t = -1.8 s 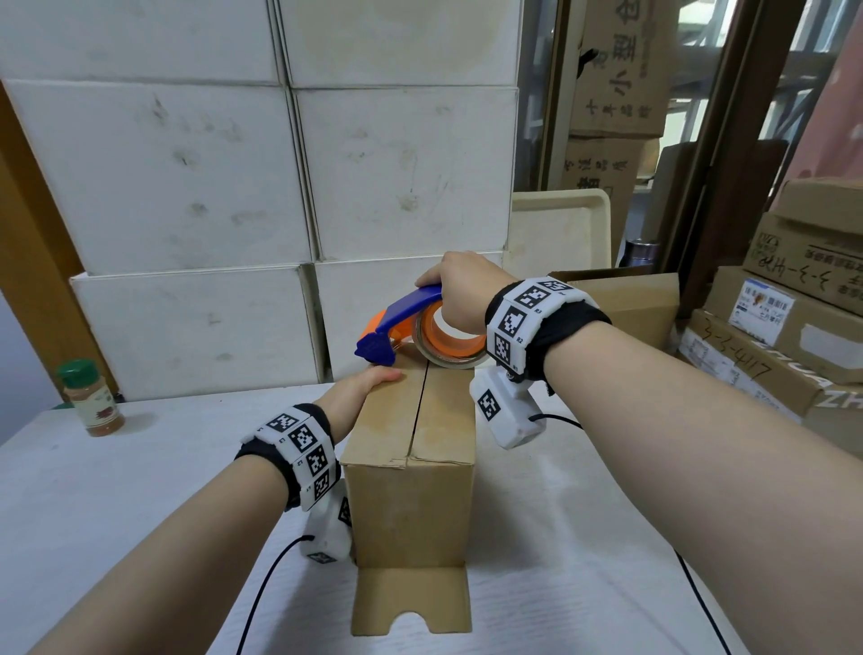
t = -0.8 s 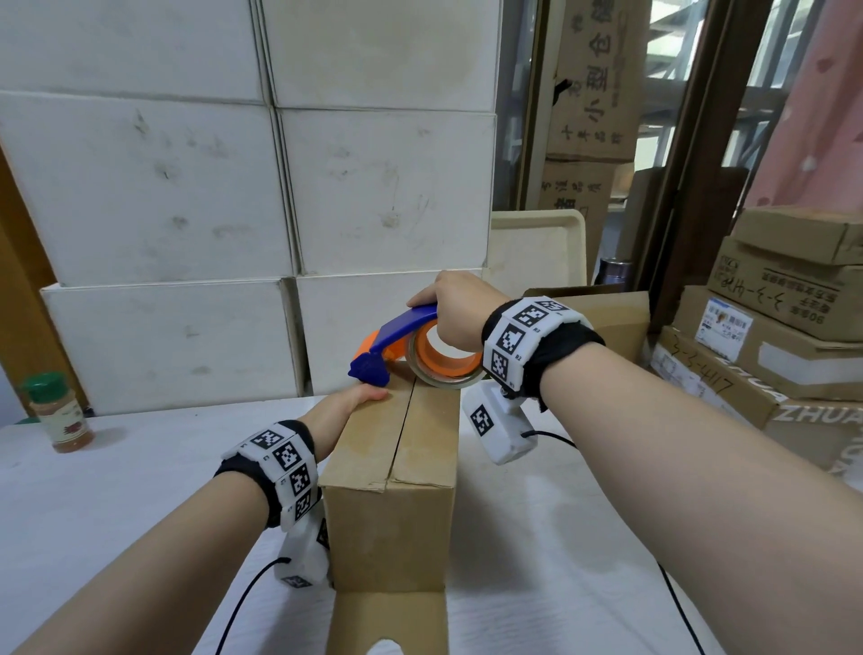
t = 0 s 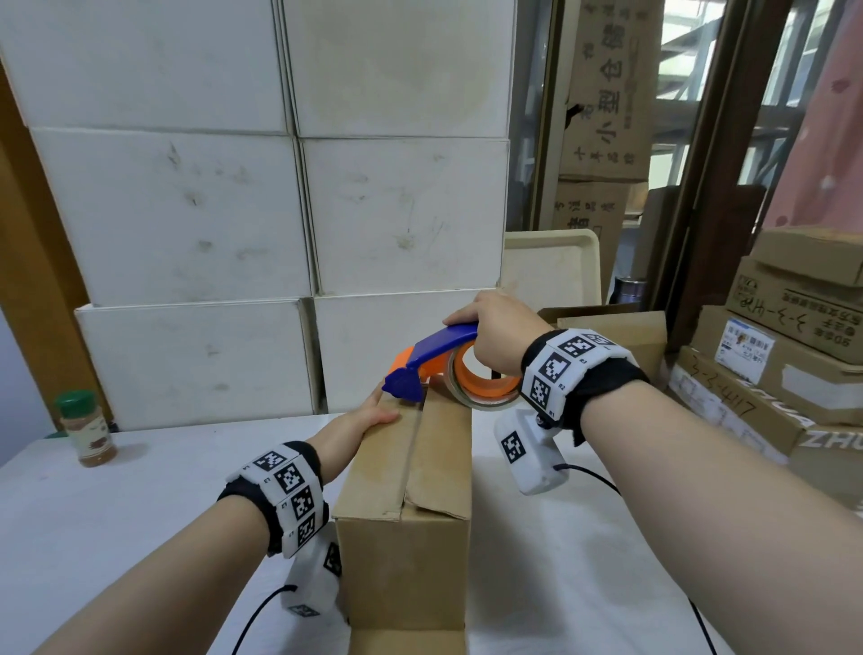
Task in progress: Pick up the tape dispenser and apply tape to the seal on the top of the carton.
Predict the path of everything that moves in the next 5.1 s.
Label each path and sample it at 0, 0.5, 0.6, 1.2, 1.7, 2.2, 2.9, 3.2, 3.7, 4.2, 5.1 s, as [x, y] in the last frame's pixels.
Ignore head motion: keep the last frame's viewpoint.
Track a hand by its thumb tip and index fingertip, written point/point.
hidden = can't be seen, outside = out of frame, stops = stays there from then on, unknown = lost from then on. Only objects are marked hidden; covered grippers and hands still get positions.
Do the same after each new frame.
blue and orange tape dispenser: [452, 365] [437, 366] [432, 365] [425, 364] [423, 364] [423, 364] [426, 366] [427, 366] [439, 369] [479, 363] [476, 370]
narrow brown cardboard carton: [406, 520] [388, 516] [382, 514] [376, 512] [378, 512] [376, 511] stops
left hand: [401, 413]/[406, 379] [392, 416]/[395, 375] [378, 415]/[387, 386] [390, 400]/[390, 406] [402, 403]/[395, 405] [409, 406]/[391, 392] [409, 406]/[385, 391] [407, 407]/[382, 392] [411, 411]/[381, 381] [404, 410]/[373, 372] [401, 407]/[369, 372]
right hand: [482, 335]/[443, 318] [469, 338]/[431, 319] [466, 335]/[427, 317] [456, 338]/[421, 317] [455, 338]/[420, 317] [451, 341]/[419, 319] [458, 337]/[417, 321] [460, 337]/[417, 322] [474, 339]/[431, 326] [506, 337]/[465, 324] [509, 342]/[465, 328]

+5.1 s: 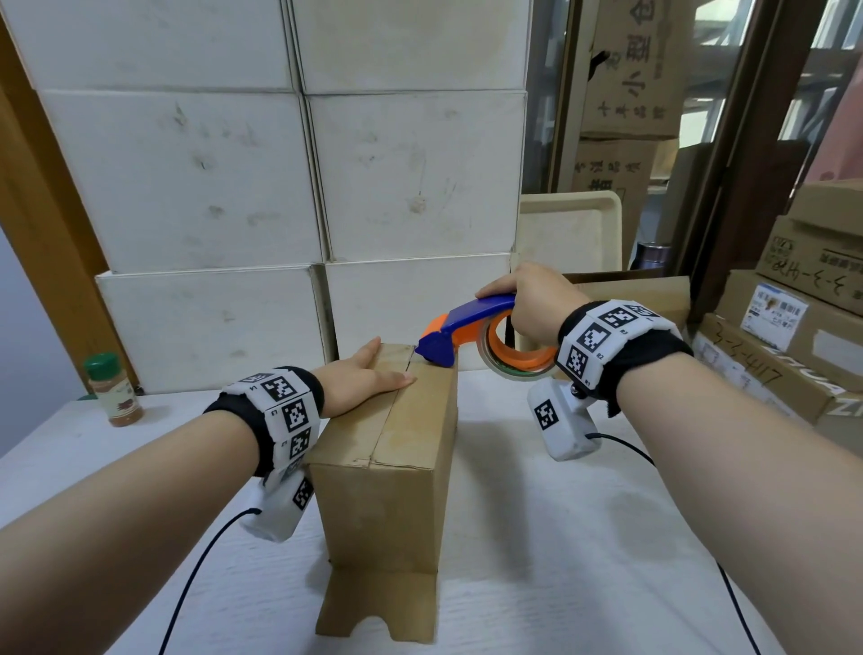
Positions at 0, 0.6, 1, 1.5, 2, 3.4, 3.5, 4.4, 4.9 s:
blue and orange tape dispenser: [487, 335] [457, 337] [457, 338] [458, 330] [463, 339] [475, 344] [474, 344] [474, 370] [476, 370]
narrow brown cardboard carton: [382, 470] [348, 468] [354, 468] [361, 470] [359, 469] [367, 470] [367, 470] [355, 466] [359, 469]
left hand: [411, 371]/[379, 337] [385, 372]/[355, 322] [386, 372]/[386, 346] [386, 376]/[390, 346] [397, 376]/[391, 347] [417, 374]/[401, 365] [429, 381]/[402, 358] [415, 387]/[402, 352] [422, 393]/[402, 353]
right hand: [521, 306]/[476, 292] [489, 309]/[447, 292] [489, 309]/[446, 294] [492, 300]/[448, 286] [502, 311]/[455, 294] [512, 317]/[470, 295] [506, 320]/[468, 296] [506, 370]/[475, 338] [512, 371]/[464, 329]

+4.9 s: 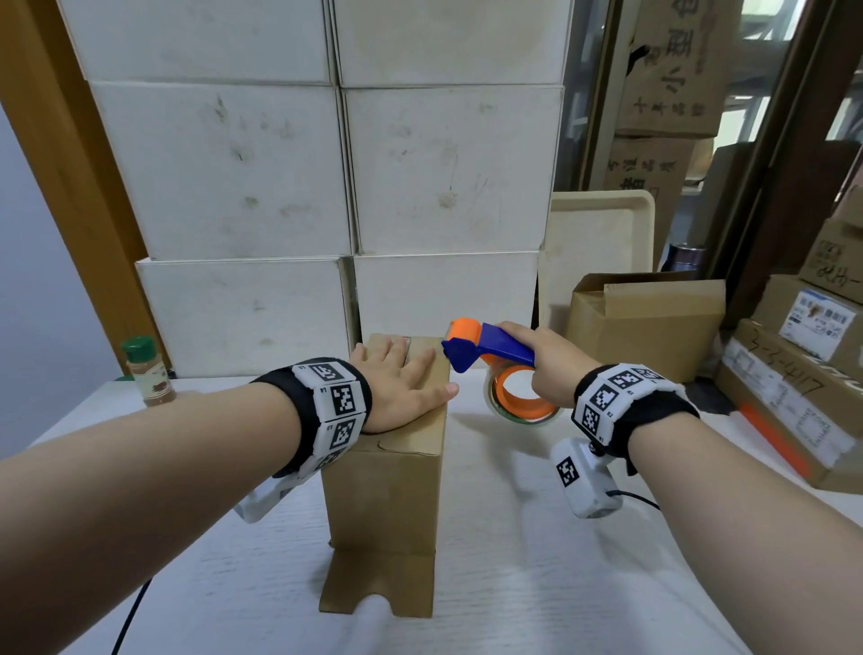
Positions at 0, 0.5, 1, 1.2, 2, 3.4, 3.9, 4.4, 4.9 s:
blue and orange tape dispenser: [503, 367] [519, 381] [506, 345] [503, 319] [451, 323] [464, 306] [460, 304] [460, 305] [464, 324]
narrow brown cardboard carton: [384, 459] [386, 458] [387, 455] [388, 456] [392, 459] [426, 431] [429, 419] stops
right hand: [539, 370]/[492, 325] [556, 379]/[506, 342] [518, 333]/[506, 316] [523, 319]/[520, 299] [463, 336]/[472, 307] [474, 310]/[474, 267] [464, 312]/[469, 269] [466, 313]/[467, 274] [485, 323]/[462, 269]

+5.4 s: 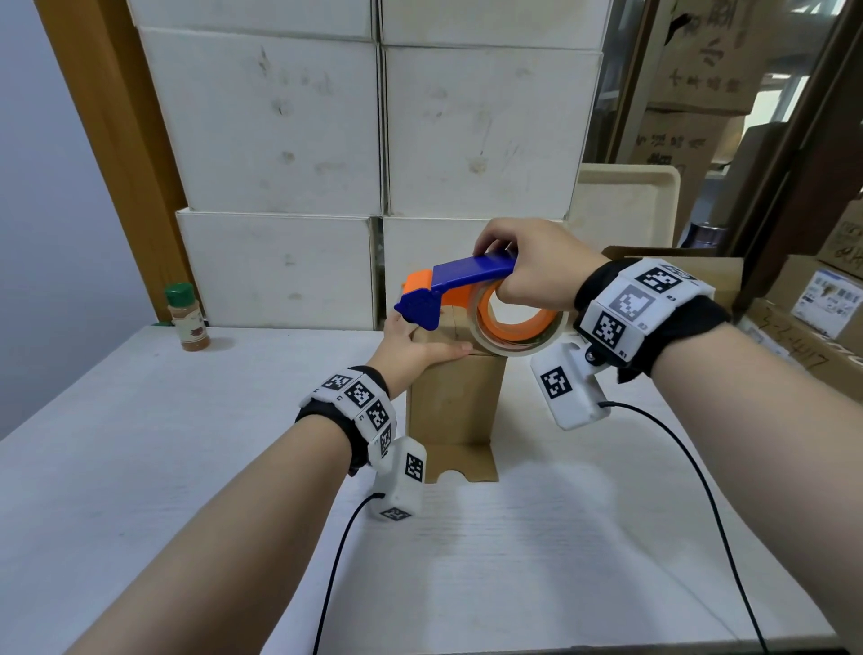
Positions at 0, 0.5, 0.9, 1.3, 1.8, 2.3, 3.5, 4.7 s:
blue and orange tape dispenser: [479, 294] [474, 299] [475, 299] [473, 298] [480, 300] [480, 293] [488, 298] [510, 306]
left hand: [474, 345]/[429, 304] [449, 348]/[436, 318] [398, 322]/[411, 312] [401, 321]/[412, 307] [407, 328]/[403, 326] [387, 326]/[391, 342] [443, 329]/[432, 340] [406, 322]/[400, 348]
right hand: [506, 284]/[474, 259] [493, 289]/[466, 262] [494, 289]/[467, 261] [494, 287]/[467, 261] [504, 289]/[477, 263] [512, 278]/[482, 253] [515, 282]/[484, 257] [537, 292]/[504, 269]

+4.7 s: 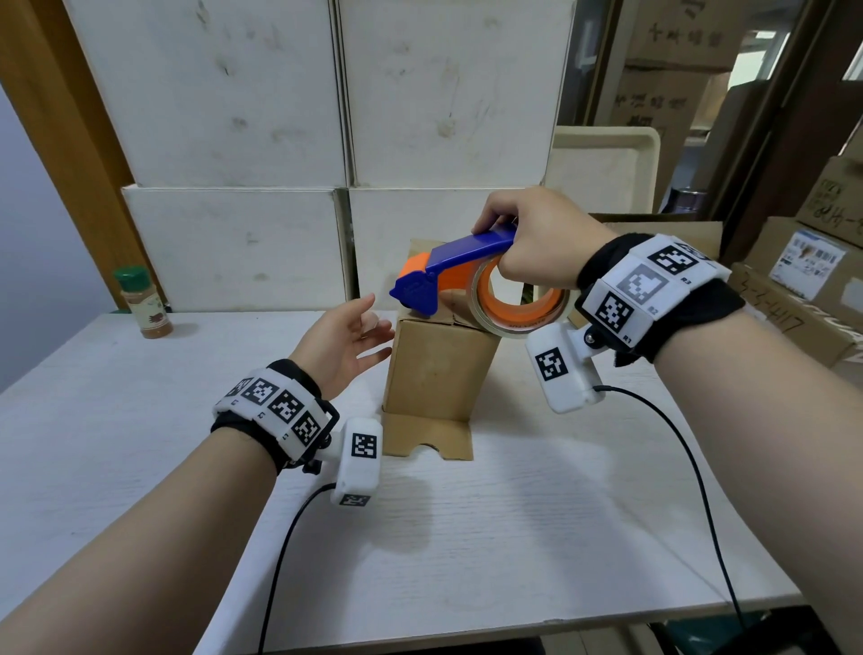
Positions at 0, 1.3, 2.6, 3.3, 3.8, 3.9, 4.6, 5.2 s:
blue and orange tape dispenser: [479, 277] [460, 279] [463, 278] [460, 279] [462, 279] [462, 280] [458, 278] [466, 278]
left hand: [373, 298]/[366, 326] [381, 322]/[397, 336] [385, 317]/[403, 333] [389, 302]/[400, 283] [392, 294]/[400, 296] [388, 299]/[397, 297] [393, 295]/[403, 310] [395, 302]/[410, 317]
right hand: [507, 260]/[471, 237] [484, 259]/[452, 236] [486, 259]/[453, 240] [482, 260]/[449, 238] [483, 261]/[453, 237] [482, 261]/[451, 237] [479, 260]/[447, 236] [491, 258]/[456, 236]

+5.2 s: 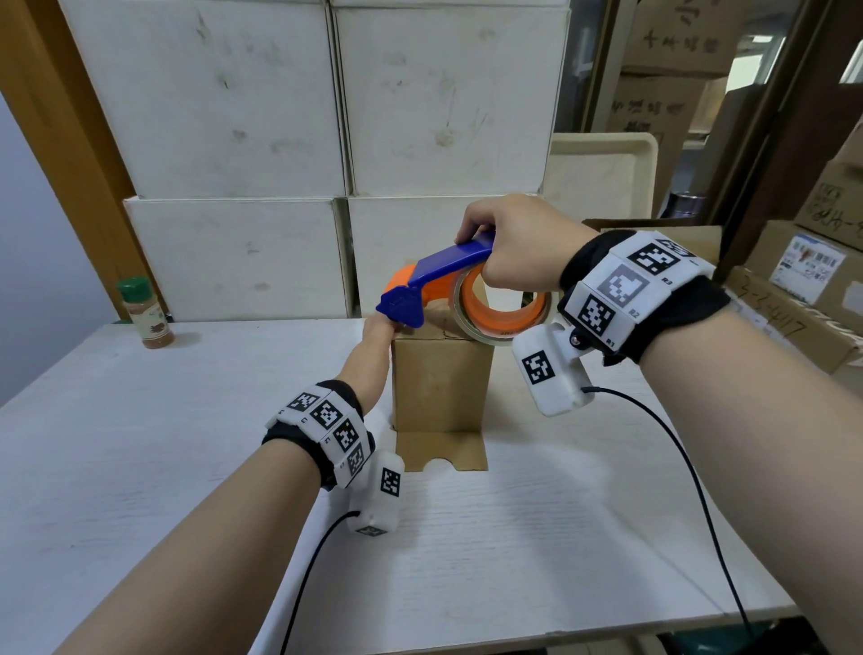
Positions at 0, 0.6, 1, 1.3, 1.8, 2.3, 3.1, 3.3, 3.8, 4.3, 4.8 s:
blue and orange tape dispenser: [464, 286] [487, 287] [502, 293] [504, 293] [468, 290] [443, 289] [452, 293] [457, 296] [509, 294] [490, 288] [502, 297]
narrow brown cardboard carton: [441, 361] [445, 361] [453, 361] [454, 360] [427, 354] [405, 353] [408, 353] [411, 354] [415, 351] [402, 347] [406, 351]
left hand: [394, 310]/[409, 325] [407, 316]/[423, 298] [410, 321]/[424, 301] [409, 326]/[429, 301] [390, 310]/[409, 305] [373, 297]/[388, 295] [371, 295]/[386, 286] [368, 296]/[388, 284] [371, 296]/[396, 287] [358, 291]/[378, 284] [350, 292]/[377, 268]
right hand: [488, 266]/[453, 244] [515, 270]/[482, 249] [534, 270]/[498, 254] [534, 266]/[497, 255] [500, 265]/[466, 252] [470, 263]/[442, 247] [488, 260]/[455, 250] [497, 263]/[462, 253] [534, 257]/[499, 254] [520, 255]/[487, 249] [532, 266]/[497, 257]

